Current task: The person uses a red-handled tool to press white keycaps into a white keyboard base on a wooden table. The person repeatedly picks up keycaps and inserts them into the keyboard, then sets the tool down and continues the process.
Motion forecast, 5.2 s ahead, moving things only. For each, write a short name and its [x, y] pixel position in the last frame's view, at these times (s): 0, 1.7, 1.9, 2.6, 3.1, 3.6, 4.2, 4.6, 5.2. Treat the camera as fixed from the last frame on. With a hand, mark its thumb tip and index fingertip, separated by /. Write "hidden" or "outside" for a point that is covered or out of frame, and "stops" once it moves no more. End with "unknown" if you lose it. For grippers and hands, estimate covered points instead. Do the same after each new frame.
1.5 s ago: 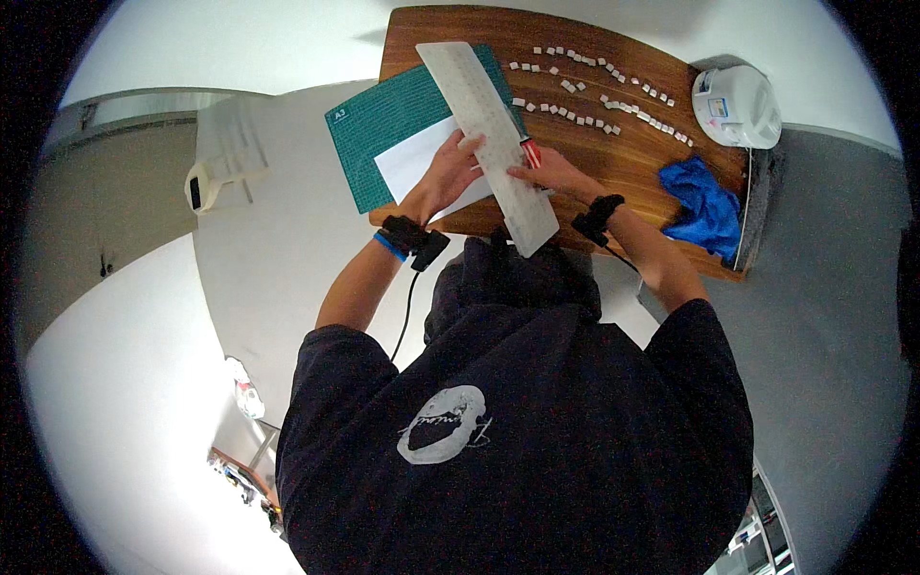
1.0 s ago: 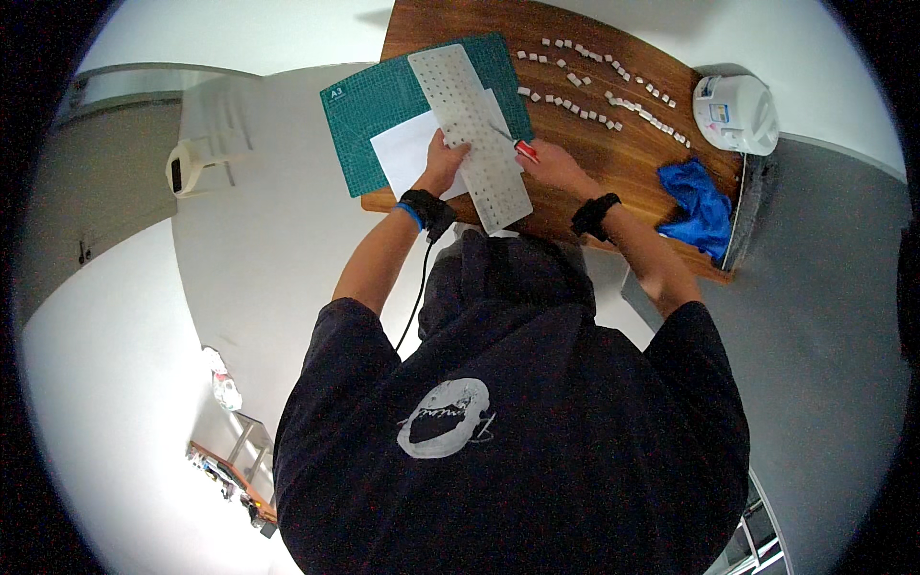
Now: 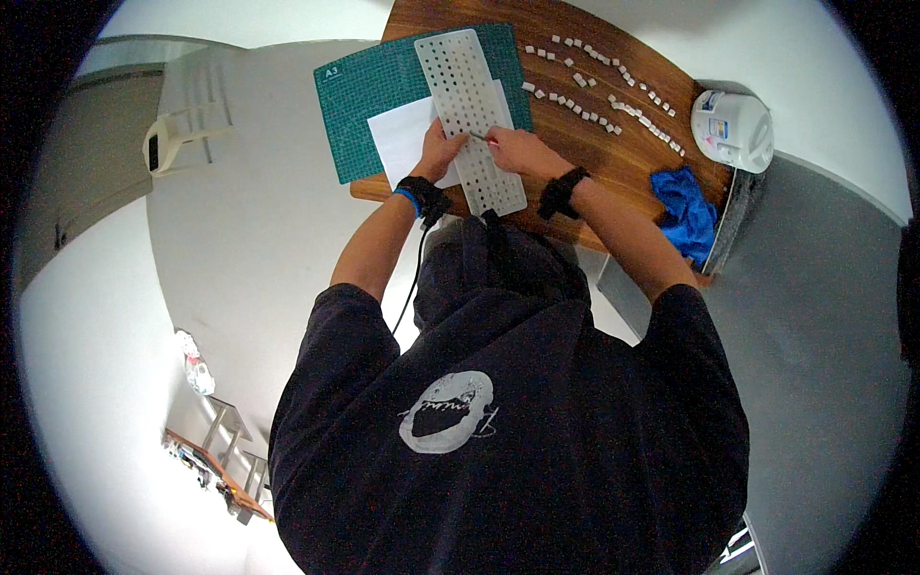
red-handled screwdriver: [492, 142] [494, 148] [492, 147] [488, 146] [541, 138] stops
left hand: [467, 136]/[462, 117] [468, 135]/[464, 118] [468, 136]/[465, 118] [468, 136]/[463, 118] [432, 120]/[431, 112] [524, 134]/[516, 127] [533, 141]/[528, 136] [468, 133]/[458, 122] [461, 144]/[419, 128]
right hand: [498, 149]/[494, 143] [501, 157]/[496, 148] [501, 160]/[497, 149] [504, 157]/[494, 146] [542, 151]/[539, 129] [524, 143]/[528, 122] [613, 142]/[620, 139] [615, 138]/[620, 131] [622, 132]/[625, 126]

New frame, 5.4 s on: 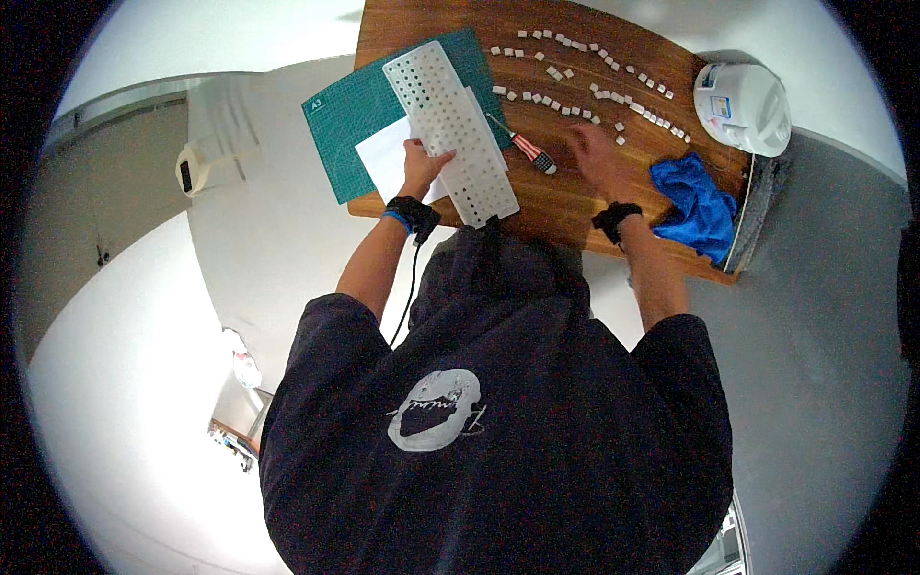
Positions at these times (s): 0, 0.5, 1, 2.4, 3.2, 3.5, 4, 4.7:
red-handled screwdriver: [528, 148] [532, 135] [500, 151] [503, 169] [499, 165] [489, 158] [478, 148] [469, 146]
left hand: [452, 155]/[424, 143] [461, 146]/[461, 134] [465, 145]/[466, 129] [466, 157]/[468, 147] stops
right hand: [570, 138]/[576, 127] [528, 153]/[533, 131] [498, 159]/[500, 149] [502, 174]/[508, 166] [499, 172]/[501, 161] [489, 164]/[494, 158] [485, 159]/[490, 156] [481, 159]/[484, 155]

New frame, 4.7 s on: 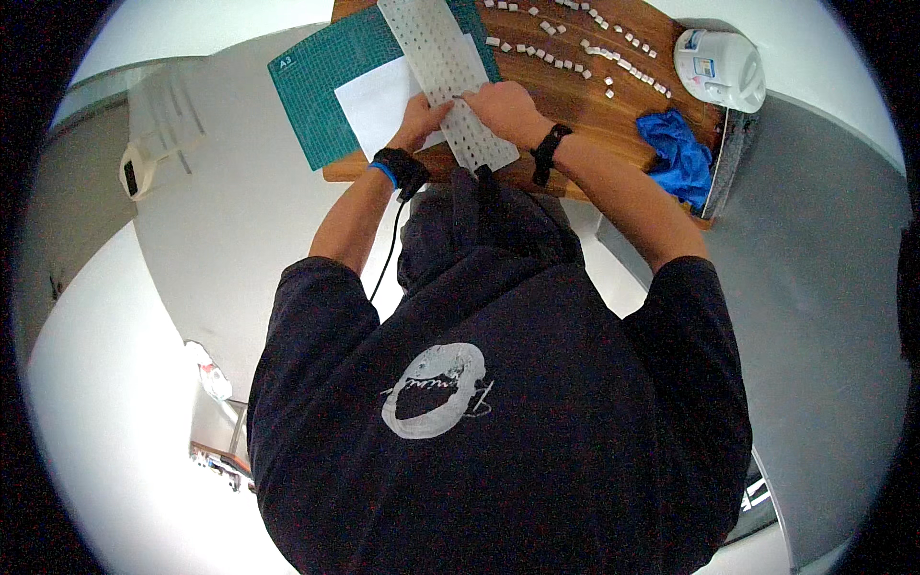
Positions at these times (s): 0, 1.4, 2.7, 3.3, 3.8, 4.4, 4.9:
white keyboard base: [447, 78] [445, 83] [452, 87] [451, 87] [453, 88] [456, 85] [470, 88]
red-handled screwdriver: [464, 95] [484, 111] [499, 121] [492, 121] [498, 122] [502, 127] [486, 120]
left hand: [452, 103]/[452, 97] [454, 104]/[455, 101] [454, 105]/[455, 102] [454, 107]/[455, 102] [456, 105]/[456, 101] [463, 117]/[462, 106] [471, 116]/[472, 106]
right hand: [479, 108]/[481, 105] [490, 119]/[494, 116] [502, 124]/[506, 121] [498, 126]/[501, 122] [500, 126]/[506, 123] [506, 131]/[509, 127] [497, 128]/[499, 127]

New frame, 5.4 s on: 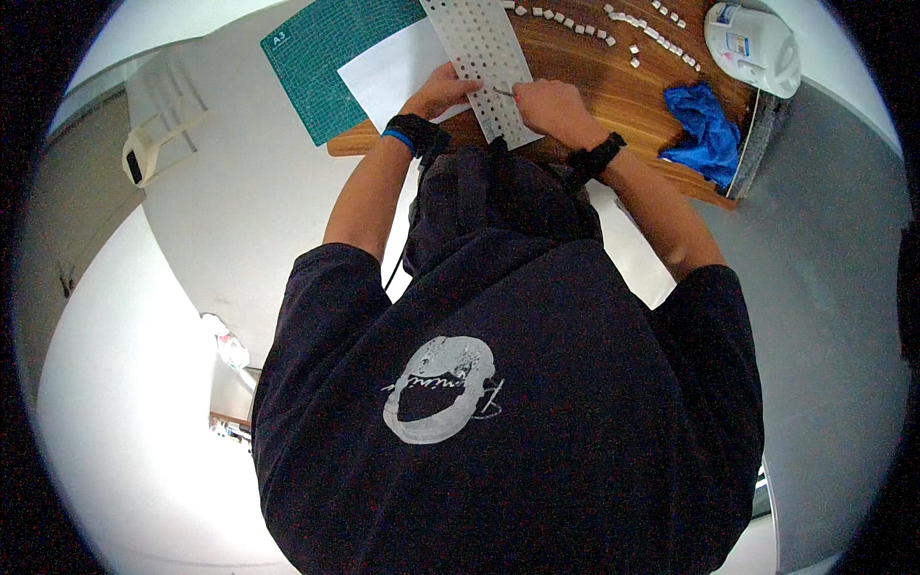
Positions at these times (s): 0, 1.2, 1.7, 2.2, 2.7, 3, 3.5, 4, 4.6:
white keyboard base: [480, 55] [479, 53] [481, 53] [483, 53] [476, 50] [478, 51] [481, 52] [475, 46] [445, 49]
red-handled screwdriver: [510, 93] [508, 100] [524, 85] [505, 79] [512, 79] [502, 79] [501, 76] [542, 69] [587, 79]
left hand: [482, 84]/[483, 71] [482, 83]/[483, 70] [481, 82]/[484, 71] [483, 83]/[485, 72] [482, 83]/[485, 70] [481, 84]/[480, 71] [483, 81]/[484, 68] [483, 76]/[483, 63] [447, 84]/[445, 67]
right hand: [526, 104]/[528, 101] [523, 107]/[527, 104] [533, 92]/[536, 88] [517, 94]/[521, 93] [526, 86]/[529, 85] [514, 91]/[519, 90] [511, 89]/[517, 88] [537, 72]/[538, 64] [565, 82]/[569, 56]

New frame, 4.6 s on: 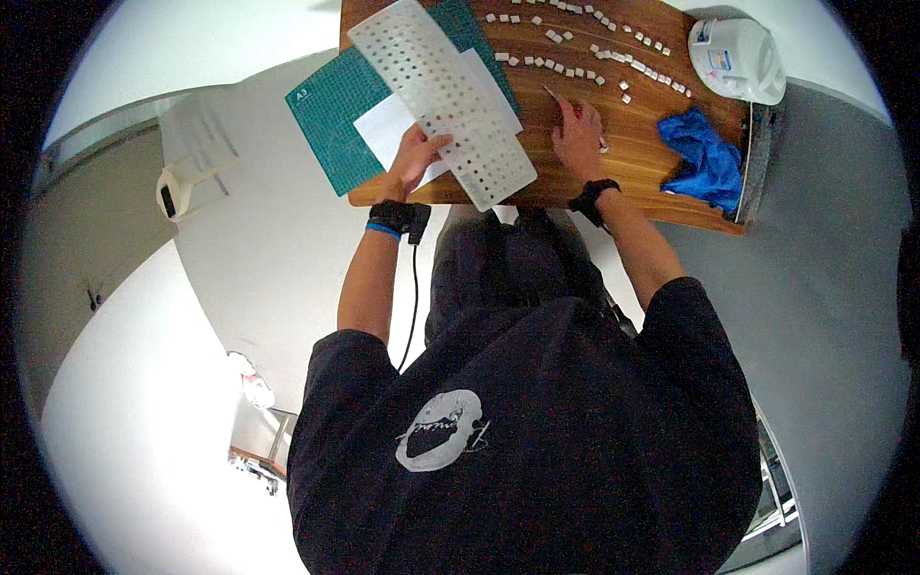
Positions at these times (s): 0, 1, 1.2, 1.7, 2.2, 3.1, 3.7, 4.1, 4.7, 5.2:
white keyboard base: [443, 103] [392, 118] [402, 110] stops
small white keycap: hidden hidden hidden [487, 121] [640, 107] [631, 104] stops
small white keycap: hidden hidden hidden hidden hidden [644, 122] [644, 122] [641, 118] [645, 116] [665, 112]
left hand: [448, 136]/[447, 120] [387, 143]/[375, 134] [435, 133]/[427, 110] [491, 122]/[490, 116] [636, 113]/[638, 103] [622, 111]/[630, 97] [626, 112]/[632, 97] [632, 114]/[639, 99] [628, 119]/[631, 113] [619, 116]/[623, 111]
right hand: [561, 125]/[561, 99] [492, 136]/[487, 128] [505, 138]/[502, 129] [602, 129]/[607, 121] [666, 137]/[671, 129] [650, 121]/[650, 110] [647, 106]/[651, 102] [639, 129]/[646, 120] [638, 117]/[645, 117] [660, 115]/[663, 111]

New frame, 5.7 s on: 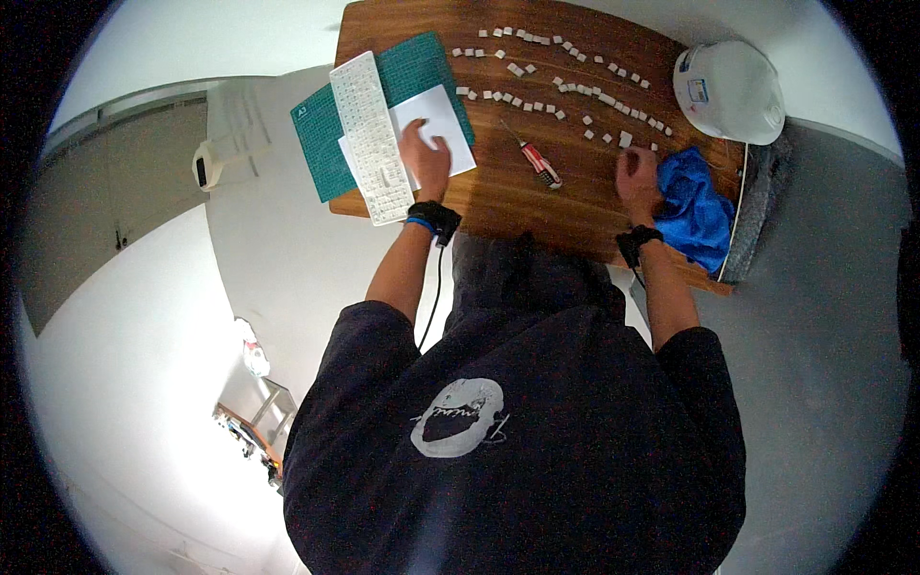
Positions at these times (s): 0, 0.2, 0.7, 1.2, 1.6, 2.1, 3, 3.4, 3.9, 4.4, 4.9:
white keyboard base: [371, 138] [371, 136] [378, 138] [387, 134] [409, 136] [445, 138] [453, 136] [453, 133] [452, 134] [455, 131] [450, 138]
red-handled screwdriver: [536, 160] [533, 160] [531, 156] [531, 156] [536, 168] [554, 181] [518, 180] [499, 175] [499, 169] [481, 173] [503, 186]
left hand: [435, 139]/[424, 123] [387, 165]/[359, 158] [392, 160]/[376, 155] [398, 151]/[404, 144] [433, 159]/[441, 154] [470, 160]/[480, 162] [488, 163]/[492, 164] [494, 175]/[495, 167] [496, 177]/[496, 161] [501, 169]/[500, 160] [493, 168]/[491, 159]
right hand: [618, 156]/[625, 151] [554, 170]/[561, 155] [537, 171]/[546, 150] [540, 169]/[550, 148] [546, 179]/[554, 159] [558, 192]/[565, 173] [527, 185]/[524, 169] [513, 181]/[516, 178] [512, 176]/[519, 170] [503, 185]/[504, 180] [513, 191]/[524, 182]

